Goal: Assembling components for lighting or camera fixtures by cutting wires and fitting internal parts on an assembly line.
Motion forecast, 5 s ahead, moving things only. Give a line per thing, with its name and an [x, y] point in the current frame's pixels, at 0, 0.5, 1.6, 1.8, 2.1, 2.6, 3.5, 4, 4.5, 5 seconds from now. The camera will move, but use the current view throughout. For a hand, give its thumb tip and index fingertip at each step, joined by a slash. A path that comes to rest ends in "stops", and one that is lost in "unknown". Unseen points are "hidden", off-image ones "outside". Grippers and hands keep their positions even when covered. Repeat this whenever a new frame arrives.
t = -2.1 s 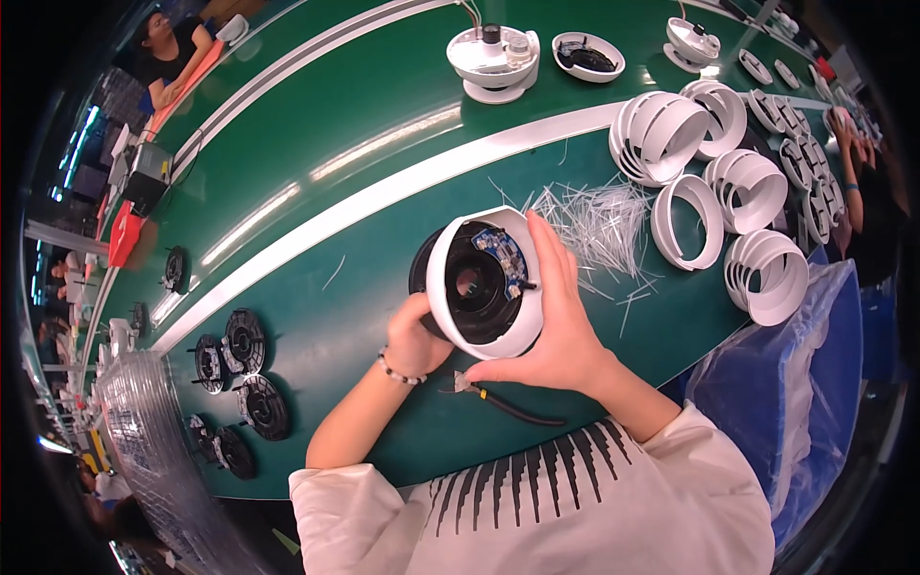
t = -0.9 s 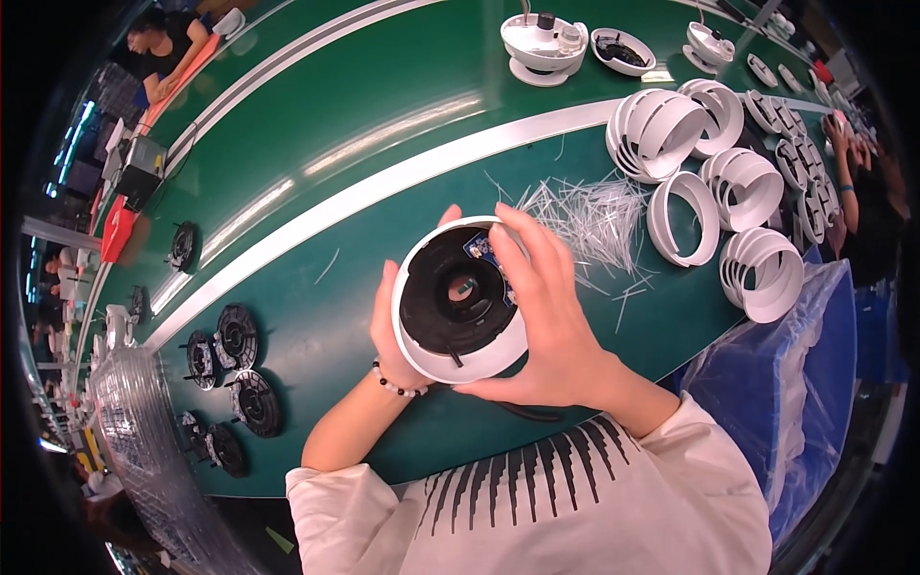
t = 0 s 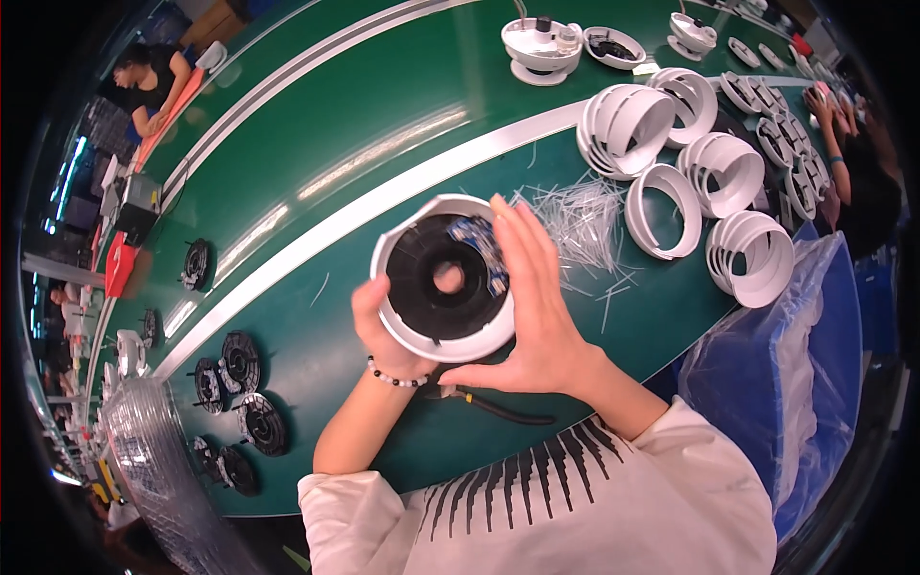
white plastic ring cover: [446, 277] [362, 141] [602, 45] stops
black disc with circuit board: [447, 276] [369, 144] [420, 117] stops
white plastic ring cover: [664, 210] [655, 206] [498, 378] [479, 379] [473, 382] [478, 271] [408, 315] [421, 314] [385, 319] [465, 175]
black disc with circuit board: [195, 263] [195, 263] [278, 270] [305, 245] [350, 241] [368, 251] [384, 309] [406, 310] [369, 318] [471, 177]
left hand: [366, 274]/[434, 223] [335, 144]/[353, 137] [271, 277]/[269, 269] [312, 263]/[300, 242] [370, 264]/[350, 235] [416, 284]/[377, 238] [376, 281]/[429, 259] [370, 287]/[425, 252] [362, 318]/[421, 255] [383, 178]/[413, 162]
right hand: [451, 373]/[504, 219] [631, 233]/[645, 227] [534, 348]/[533, 343] [505, 395]/[500, 301] [487, 432]/[473, 324] [474, 346]/[568, 193] [462, 388]/[433, 232] [449, 388]/[454, 244] [426, 387]/[445, 238] [510, 275]/[553, 191]

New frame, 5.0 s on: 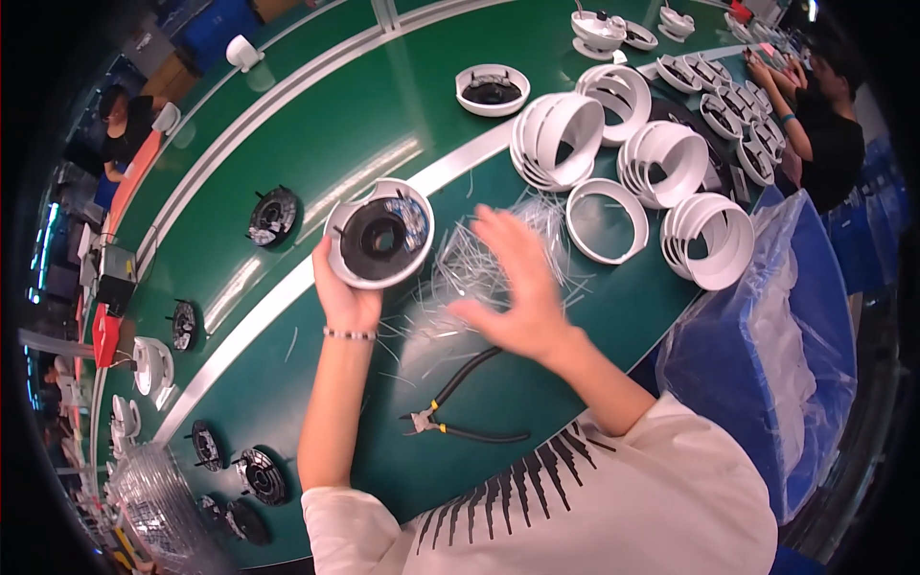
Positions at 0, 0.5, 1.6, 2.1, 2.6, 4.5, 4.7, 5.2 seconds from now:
white plastic ring cover: [379, 234] [506, 46] stops
black disc with circuit board: [382, 237] [506, 46] stops
white plastic ring cover: [605, 220] [609, 237] [400, 408] [426, 430] [395, 330] [413, 241] [374, 146] [357, 115]
black disc with circuit board: [272, 216] [272, 216] [283, 232] [272, 242] [304, 252] [415, 246] [372, 147] [357, 114]
white plastic ring cover: [571, 137] [571, 137] [571, 137] [571, 137] [571, 137] [571, 137] [571, 137] [585, 153]
black disc with circuit board: [184, 323] [184, 323] [184, 323] [184, 323] [184, 323] [184, 323] [184, 323] [291, 204]
left hand: [326, 234]/[353, 212] [311, 146]/[300, 144] [290, 252]/[261, 245] [288, 254]/[259, 248] [334, 270]/[298, 259] [360, 248]/[401, 228] [354, 145]/[369, 141] [291, 185]/[279, 163]
right hand: [455, 312]/[482, 223] [614, 281]/[616, 274] [433, 449]/[396, 380] [492, 450]/[409, 406] [446, 379]/[470, 235] [437, 323]/[460, 205] [606, 133]/[590, 98] [632, 108]/[632, 102]

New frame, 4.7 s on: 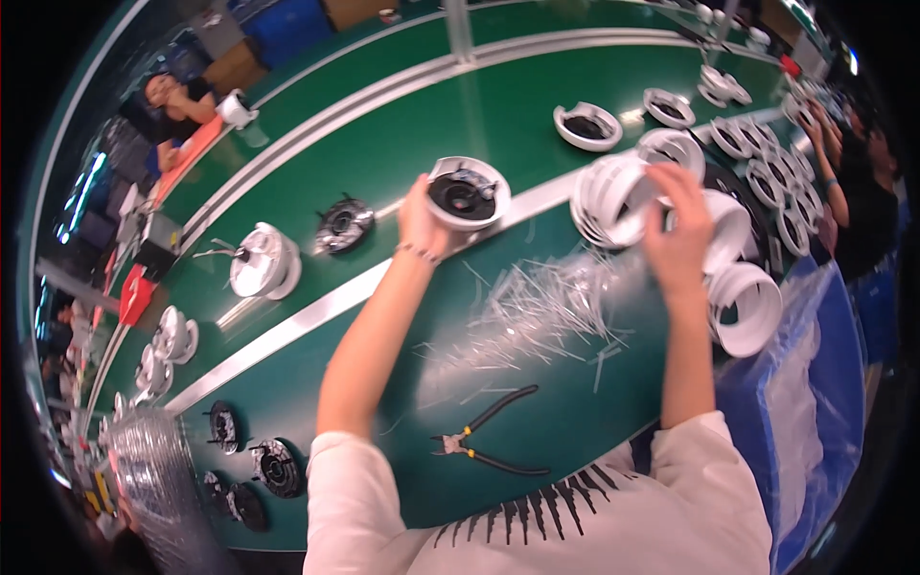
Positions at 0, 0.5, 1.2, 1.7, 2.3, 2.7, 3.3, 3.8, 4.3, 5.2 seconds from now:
white plastic ring cover: [467, 194] [463, 167] stops
black disc with circuit board: [464, 194] [463, 167] stops
white plastic ring cover: [628, 198] [640, 221] [467, 435] [493, 294] [467, 332] [453, 350] [462, 271] [441, 169] [465, 180] [465, 180]
black disc with circuit board: [344, 226] [359, 218] [385, 252] [473, 303] [467, 341] [448, 360] [435, 288] [434, 169] [465, 182] [465, 182]
black and yellow cutting pliers: [471, 441] [471, 441] [471, 441] [471, 441] [471, 441] [471, 441] [471, 441] [471, 441] [472, 442] [472, 273]
white camera housing with wires: [264, 262] [264, 262] [264, 262] [264, 262] [264, 262] [264, 262] [264, 262] [264, 262] [373, 195] [413, 336]
left hand: [425, 174]/[439, 173] [356, 199]/[347, 175] [377, 253]/[370, 238] [462, 291]/[453, 265] [420, 285]/[469, 273] [385, 279]/[477, 277] [450, 230]/[485, 225] [423, 144]/[434, 150] [414, 206]/[401, 188] [421, 348]/[403, 288]
right hand: [659, 204]/[650, 170] [685, 183]/[686, 178] [497, 482]/[455, 395] [477, 342]/[539, 235] [467, 383]/[491, 267] [484, 392]/[473, 271] [487, 334]/[543, 255] [519, 474]/[478, 412] [538, 456]/[487, 424] [520, 301]/[499, 244]

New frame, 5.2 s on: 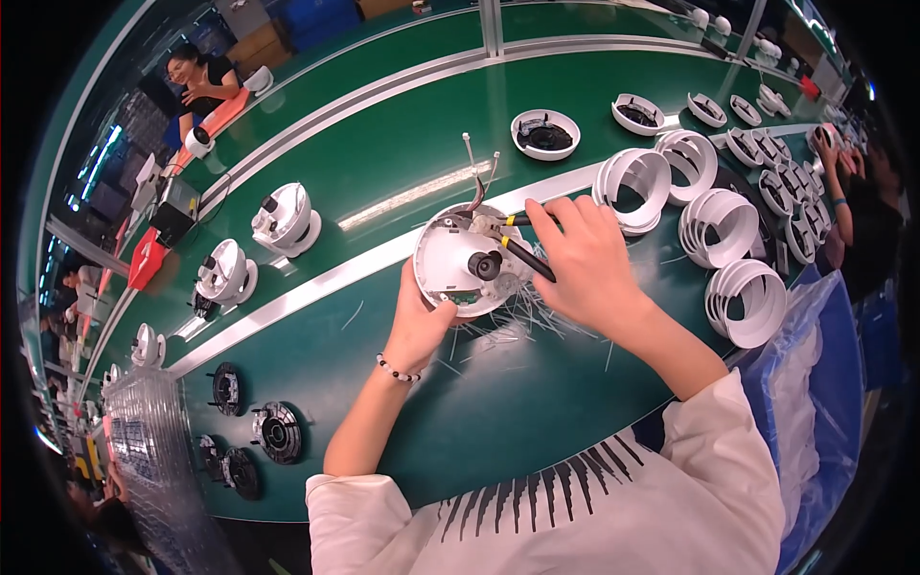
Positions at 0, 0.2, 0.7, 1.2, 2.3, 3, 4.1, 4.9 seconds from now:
black and yellow cutting pliers: [510, 233] [507, 232] [571, 248] [591, 314] [580, 326] [528, 298] [549, 324] [560, 340]
white camera housing with wires: [467, 262] [470, 262] [442, 232] [430, 130] [529, 112] stops
white camera housing with wires: [285, 220] [285, 220] [285, 220] [285, 220] [361, 172] [485, 212] [461, 203] [483, 126]
white camera housing with wires: [224, 272] [224, 272] [224, 272] [224, 272] [224, 272] [224, 272] [224, 272] [349, 193]
left hand: [450, 308]/[437, 250] [457, 306]/[438, 249] [439, 290]/[394, 233] [450, 170]/[433, 147] [353, 169]/[365, 161] [456, 249]/[456, 223] [449, 235]/[441, 215] [383, 182]/[398, 185]
right hand: [551, 265]/[537, 206] [547, 258]/[533, 205] [573, 284]/[575, 243] [591, 336]/[593, 299] [577, 351]/[573, 309] [534, 324]/[520, 311] [559, 347]/[535, 336] [587, 356]/[552, 341]

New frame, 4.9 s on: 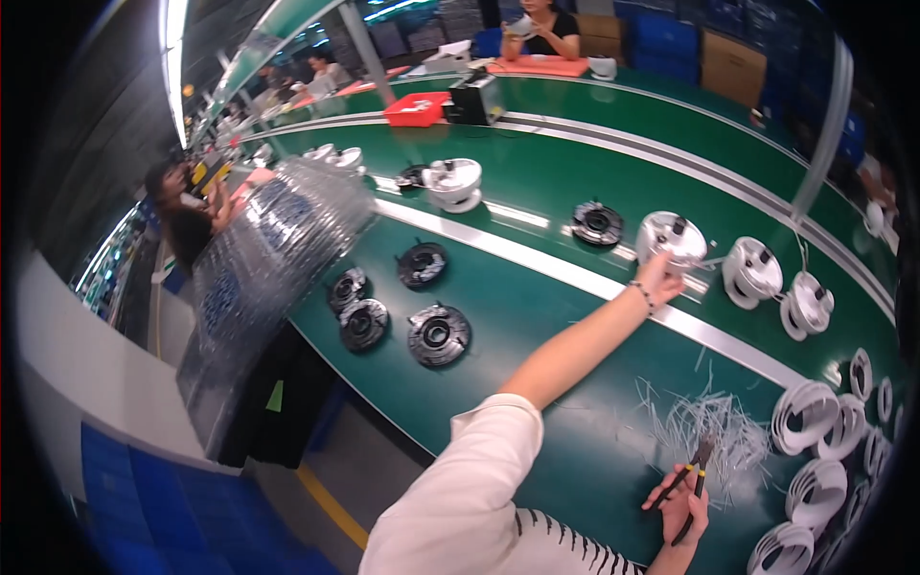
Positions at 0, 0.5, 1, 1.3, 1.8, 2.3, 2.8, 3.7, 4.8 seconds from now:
black and yellow cutting pliers: [694, 469] [698, 452] [717, 430] [703, 420] [696, 416] [698, 435] [686, 476] [622, 495] hidden
white camera housing with wires: [670, 241] [720, 285] [768, 360] [788, 376] [792, 387] [799, 383] [788, 286] [838, 328] [838, 328]
black disc with circuit board: [597, 224] [597, 224] [597, 224] [597, 224] [597, 224] [597, 224] [597, 224] [676, 275] [507, 313]
left hand: [671, 246]/[673, 257] [671, 299]/[680, 288] [673, 359]/[683, 318] [683, 370]/[693, 326] [682, 380]/[694, 337] [685, 369]/[691, 325] [749, 281]/[755, 279] [683, 249]/[669, 240] [859, 344]/[864, 346]
right hand: [693, 494]/[680, 465] [694, 483]/[678, 447] [699, 458]/[713, 434] [689, 446]/[706, 425] [680, 439]/[699, 420] [681, 455]/[692, 434] [663, 495]/[690, 458] [615, 513]/[631, 479] [626, 481]/[645, 456]

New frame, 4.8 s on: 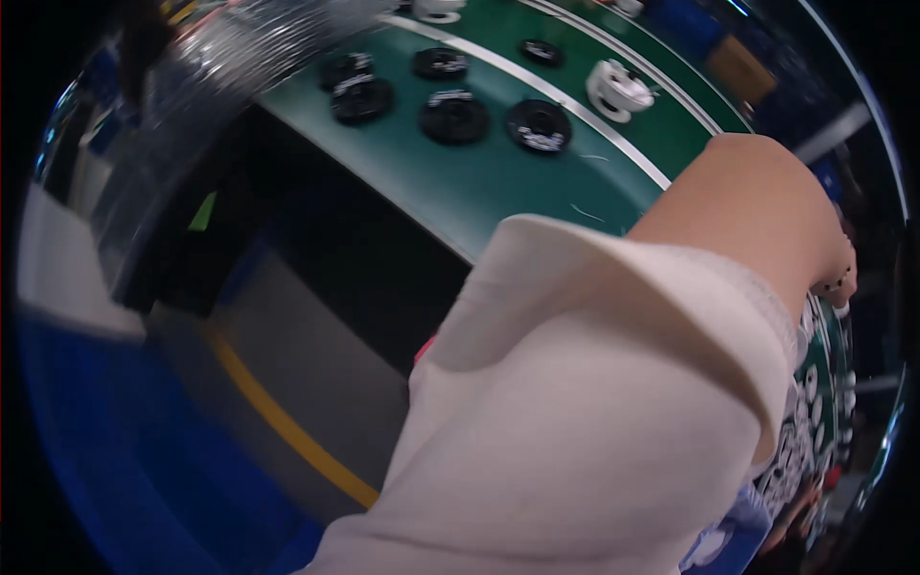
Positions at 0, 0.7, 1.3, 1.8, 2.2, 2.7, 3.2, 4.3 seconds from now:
black and yellow cutting pliers: hidden hidden [670, 325] [695, 308] [719, 292] [708, 267] [705, 280] [616, 308]
white camera housing with wires: [618, 89] [618, 89] [618, 89] [685, 147] [717, 175] [744, 201] [752, 213] [794, 198]
black disc with circuit board: [540, 53] [540, 53] [540, 53] [540, 53] [540, 53] [540, 53] [540, 53] [656, 147]
left hand: [832, 269]/[834, 275] [786, 393]/[784, 391] [731, 197]/[734, 194] [676, 145]/[673, 162] [692, 180]/[691, 181] [705, 218]/[704, 208] [707, 231]/[705, 219] [670, 136]/[671, 118]
right hand: [659, 313]/[680, 289] [646, 332]/[663, 314] [657, 337]/[684, 312] [682, 316]/[700, 293] [712, 305]/[719, 289] [703, 283]/[709, 274] [699, 292]/[705, 284] [621, 337]/[628, 300]

